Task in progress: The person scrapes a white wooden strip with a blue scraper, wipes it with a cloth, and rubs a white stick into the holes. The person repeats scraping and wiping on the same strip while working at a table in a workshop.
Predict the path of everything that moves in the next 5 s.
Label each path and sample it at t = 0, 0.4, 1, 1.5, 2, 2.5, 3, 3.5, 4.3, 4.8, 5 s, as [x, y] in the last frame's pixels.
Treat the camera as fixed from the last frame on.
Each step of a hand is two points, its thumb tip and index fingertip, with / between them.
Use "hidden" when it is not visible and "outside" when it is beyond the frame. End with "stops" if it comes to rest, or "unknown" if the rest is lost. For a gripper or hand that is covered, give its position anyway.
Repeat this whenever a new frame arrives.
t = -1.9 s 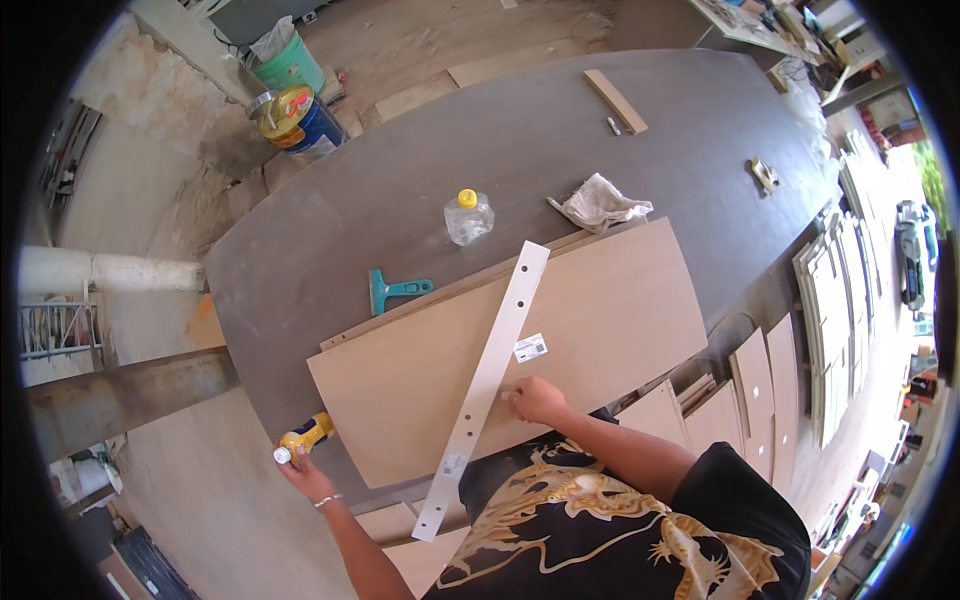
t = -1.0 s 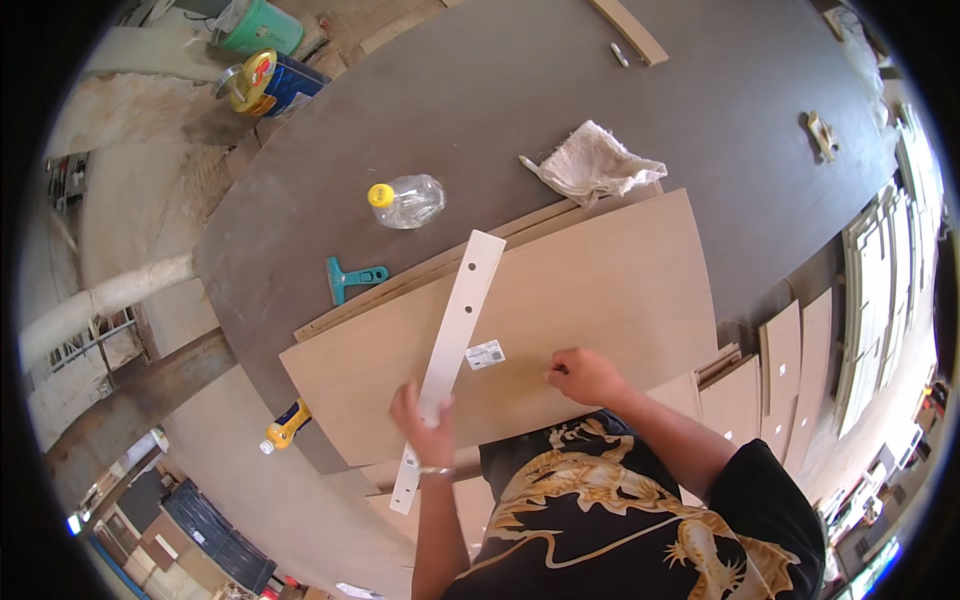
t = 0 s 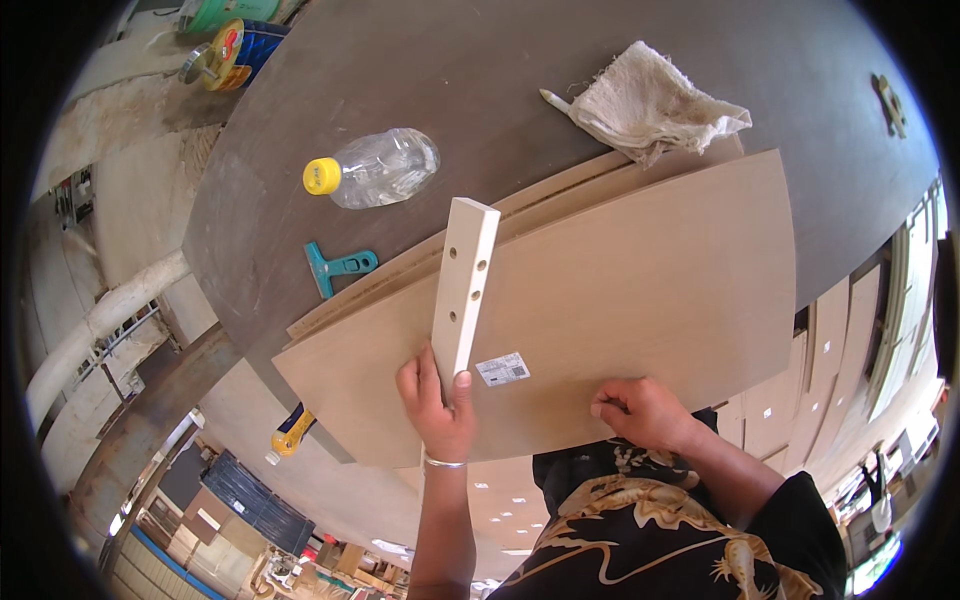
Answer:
white wooden strip with holes: [451, 342] [464, 356] [489, 379] [486, 384] [474, 357] [461, 353] [462, 352] [465, 355] stops
teal scraper: [336, 267] [336, 267] [336, 267] [304, 261] [482, 365] [481, 339] [485, 313] [494, 297] [498, 287] [499, 260] [496, 275]
left hand: [468, 371]/[427, 345] [482, 364]/[441, 346] [435, 392]/[403, 381] [443, 390]/[411, 374] [452, 363]/[412, 347] [465, 371]/[404, 349] [444, 373]/[405, 350] unknown
right hand: [594, 411]/[596, 407] [529, 495]/[524, 485] [440, 532]/[439, 526] [336, 261]/[327, 244] [482, 359]/[469, 357] [477, 334]/[462, 343] [484, 310]/[468, 319] [488, 295]/[474, 303] [494, 275]/[480, 287] [497, 265]/[483, 278] [491, 262]/[478, 275]

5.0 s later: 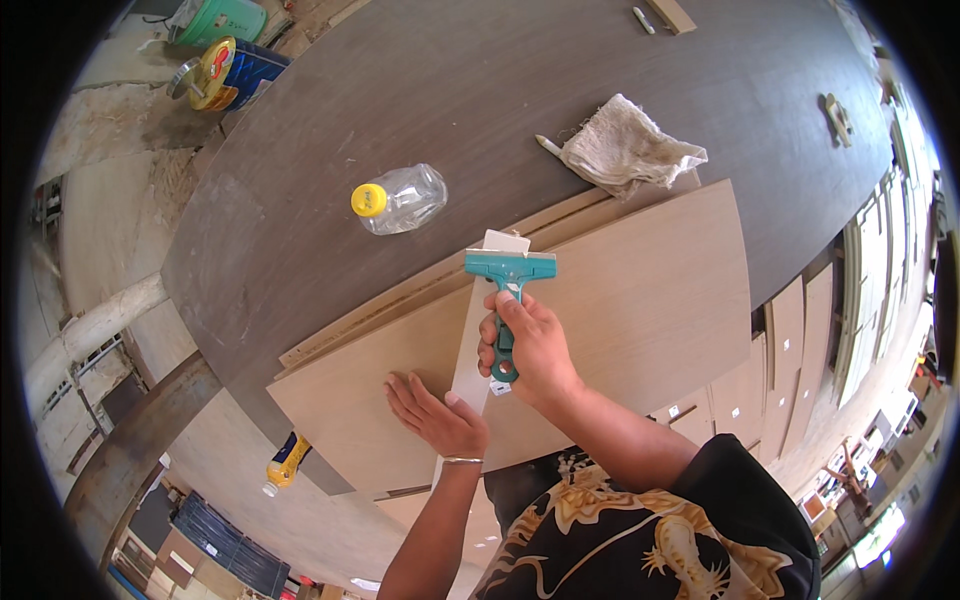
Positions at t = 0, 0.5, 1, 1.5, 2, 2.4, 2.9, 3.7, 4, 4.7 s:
teal scraper: [509, 292] [504, 361] [504, 343] [500, 333] [499, 333] [502, 324] [503, 316] [510, 298] [510, 292] [499, 372]
right hand: [500, 282]/[486, 295] [500, 363]/[488, 373] [496, 345]/[482, 359] [495, 335]/[483, 349] [493, 336]/[480, 348] [494, 327]/[482, 339] [496, 319]/[485, 329] [502, 307]/[490, 319] [504, 302]/[492, 313] [494, 374]/[481, 383]

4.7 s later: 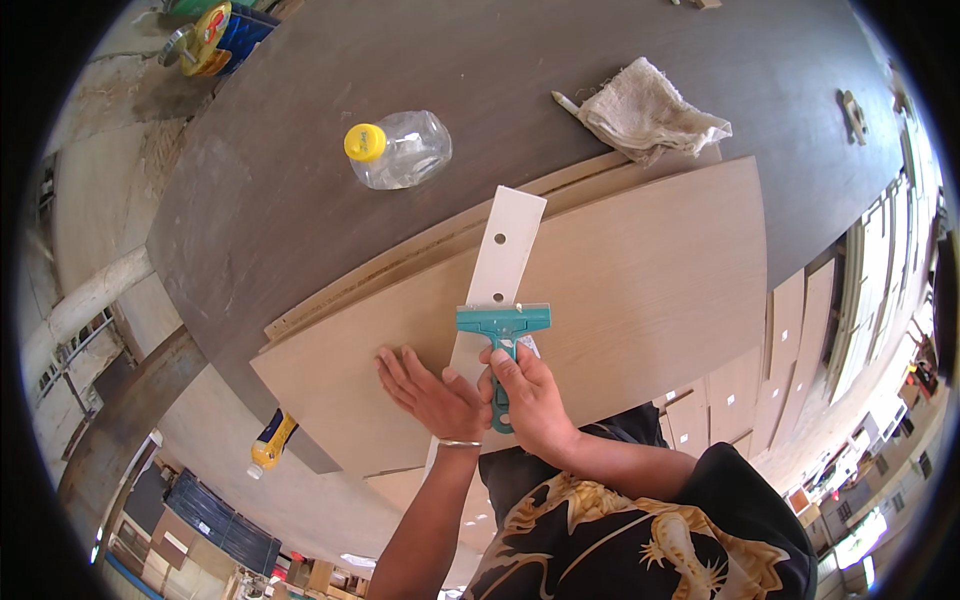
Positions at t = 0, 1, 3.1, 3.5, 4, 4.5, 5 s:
teal scraper: [502, 346] [510, 278] [479, 315] [484, 290] [496, 264] [501, 255] [514, 234]
left hand: [446, 366]/[404, 347] [447, 368]/[404, 346] [454, 363]/[432, 359] stops
right hand: [498, 349]/[483, 358] [505, 278]/[488, 292] [471, 321]/[459, 325] [482, 295]/[467, 298] [491, 260]/[477, 264] [497, 252]/[482, 255] [514, 239]/[496, 238]

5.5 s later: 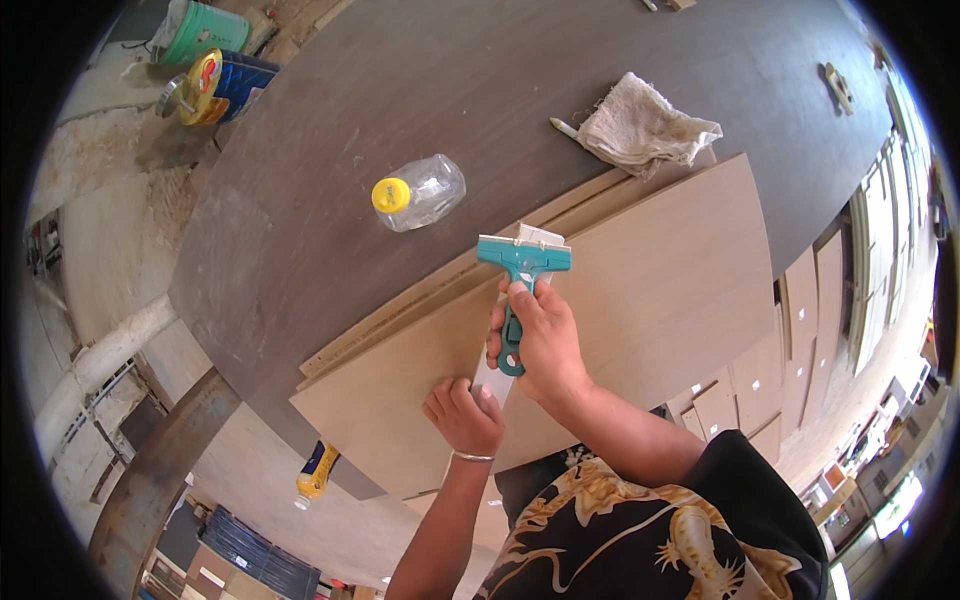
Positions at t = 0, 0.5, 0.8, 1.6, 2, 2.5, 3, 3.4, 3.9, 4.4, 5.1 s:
white wooden strip with holes: [492, 379] [494, 375] [491, 373] [490, 373] [495, 373] [497, 373] [497, 373] [493, 374] [489, 375] [485, 381] [528, 385]
teal scraper: [521, 280] [550, 300] [523, 320] [517, 310] [529, 287] [531, 275] [599, 136] [524, 116] [514, 120] stops
left hand: [483, 386]/[466, 379] [488, 386]/[469, 378] [489, 384]/[469, 379] [490, 384]/[469, 377] [487, 385]/[470, 377] [489, 384]/[470, 378] [490, 384]/[472, 377] [486, 381]/[467, 377] [500, 381]/[463, 372] [501, 381]/[463, 373] [539, 387]/[538, 362]
right hand: [513, 282]/[501, 288] [552, 305]/[536, 307] [522, 329]/[509, 334] [519, 310]/[505, 315] [532, 287]/[517, 291] [536, 273]/[520, 278] [609, 130]/[582, 134] [524, 129]/[523, 115] [553, 137]/[546, 119] [661, 246]/[652, 244] [653, 297]/[643, 298]

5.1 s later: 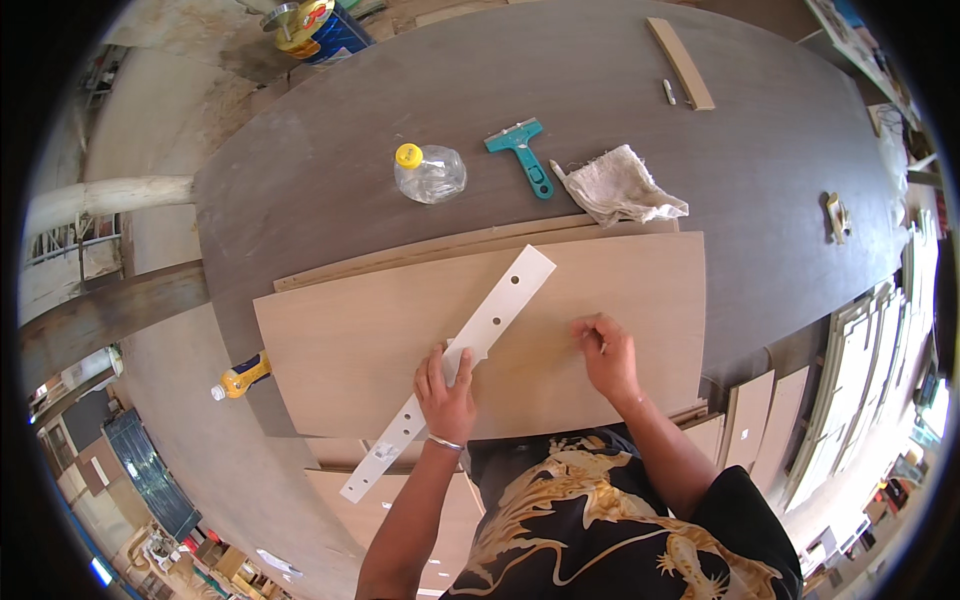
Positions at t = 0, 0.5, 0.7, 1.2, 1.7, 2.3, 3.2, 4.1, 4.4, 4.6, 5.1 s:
white wooden strip with holes: [453, 361] [442, 349] [442, 347] [432, 358] [432, 358] [432, 358] [432, 358] [436, 351] [444, 347] [443, 344] hidden
off-white cloth: [622, 187] [613, 180] [621, 179] [697, 208] [685, 268] [600, 257] [597, 262] [557, 292] [570, 282] [534, 319] [549, 303]
clear plastic bottle with yellow cap: [429, 172] [429, 172] [429, 172] [429, 172] [429, 172] [467, 180] [416, 198] [402, 188] stops
left hand: [463, 378]/[469, 349] [451, 369]/[467, 334] [454, 367]/[464, 332] [451, 346]/[444, 310] [421, 190]/[376, 155] [456, 203]/[476, 162] [420, 213]/[407, 176] [422, 322]/[398, 290] stops
right hand: [587, 331]/[577, 328] [609, 202]/[614, 191] [608, 210]/[610, 205] [751, 252]/[718, 204] [698, 285]/[697, 252] [609, 275]/[600, 246] [632, 266]/[610, 241] [523, 332]/[520, 281] [524, 328]/[530, 274] [511, 348]/[501, 298] [515, 340]/[514, 288]

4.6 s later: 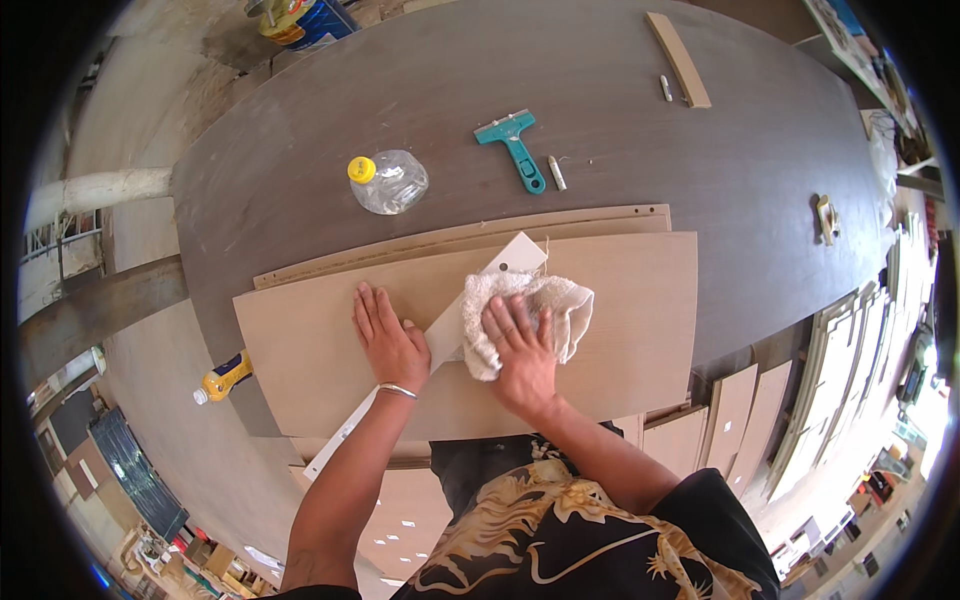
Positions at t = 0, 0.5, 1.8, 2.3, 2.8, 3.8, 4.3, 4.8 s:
off-white cloth: [523, 318] [539, 301] [523, 319] [565, 276] [638, 239] [544, 293] [694, 288] [632, 305]
right hand: [499, 346]/[489, 296] [503, 338]/[502, 285] [495, 342]/[492, 290] [513, 320]/[532, 268] [614, 271]/[623, 244] [513, 330]/[510, 273] [710, 310]/[710, 291] [605, 331]/[616, 307]

